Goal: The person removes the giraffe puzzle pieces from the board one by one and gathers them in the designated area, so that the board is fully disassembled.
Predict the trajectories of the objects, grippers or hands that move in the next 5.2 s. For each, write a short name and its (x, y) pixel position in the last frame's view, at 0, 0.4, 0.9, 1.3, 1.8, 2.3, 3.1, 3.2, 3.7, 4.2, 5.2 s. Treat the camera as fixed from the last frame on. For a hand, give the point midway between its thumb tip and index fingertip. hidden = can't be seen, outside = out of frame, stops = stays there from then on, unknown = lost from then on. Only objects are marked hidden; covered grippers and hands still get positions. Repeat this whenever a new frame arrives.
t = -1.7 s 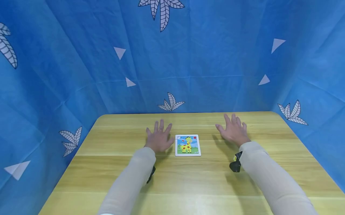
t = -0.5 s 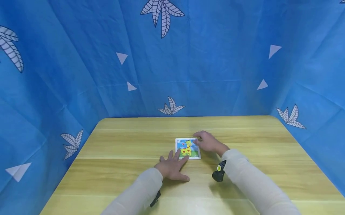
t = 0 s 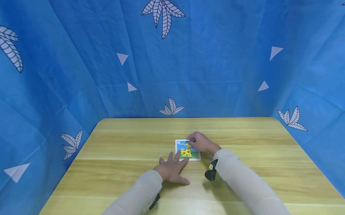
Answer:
right hand: (188, 141) (185, 142) (183, 143) (182, 143) (182, 143) (182, 143) (182, 142) (182, 142) (182, 140) (181, 140) (186, 137)

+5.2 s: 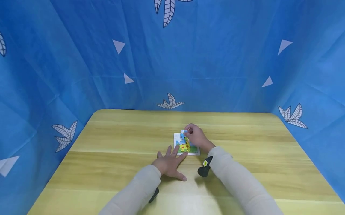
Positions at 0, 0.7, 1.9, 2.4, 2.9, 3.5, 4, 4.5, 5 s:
blue sky puzzle piece with white cloud: (184, 133) (205, 136) (211, 139) (211, 139) hidden hidden (212, 139) stops
right hand: (185, 132) (207, 134) (211, 137) (210, 135) (203, 133) (192, 133) (185, 136) (183, 137) (183, 138)

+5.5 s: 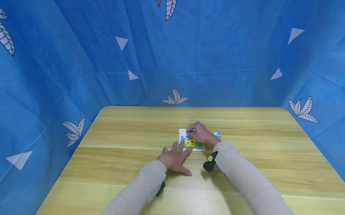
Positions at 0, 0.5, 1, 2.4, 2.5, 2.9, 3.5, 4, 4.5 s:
giraffe head puzzle piece: (190, 133) (190, 133) (190, 133) (191, 133) (191, 132) (191, 132) (192, 129) (207, 126) (222, 129)
right hand: (188, 133) (188, 132) (188, 132) (191, 133) (191, 133) (191, 132) (194, 128) (208, 126) (222, 127)

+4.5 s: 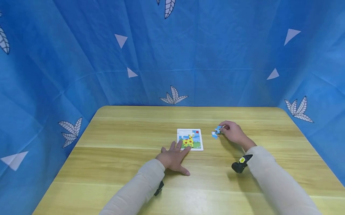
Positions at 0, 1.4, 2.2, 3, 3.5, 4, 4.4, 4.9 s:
giraffe head puzzle piece: (220, 128) (224, 134) hidden (225, 134) stops
right hand: (220, 127) (225, 130) (209, 128) (194, 133) stops

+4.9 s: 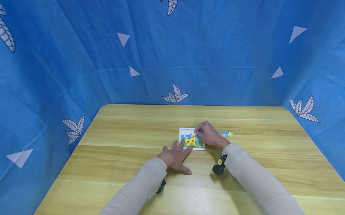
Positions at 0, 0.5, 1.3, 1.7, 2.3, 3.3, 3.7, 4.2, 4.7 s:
blue puzzle piece with red sun: (199, 132) (200, 129) (216, 127) (224, 127) (234, 128) (238, 132) stops
right hand: (196, 133) (198, 129) (215, 125) (223, 125) (234, 126) (240, 130) (239, 131) (239, 132) (243, 129)

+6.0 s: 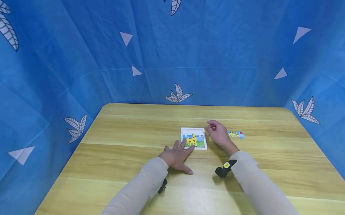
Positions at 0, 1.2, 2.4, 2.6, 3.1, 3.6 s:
right hand: (207, 124) (190, 134) stops

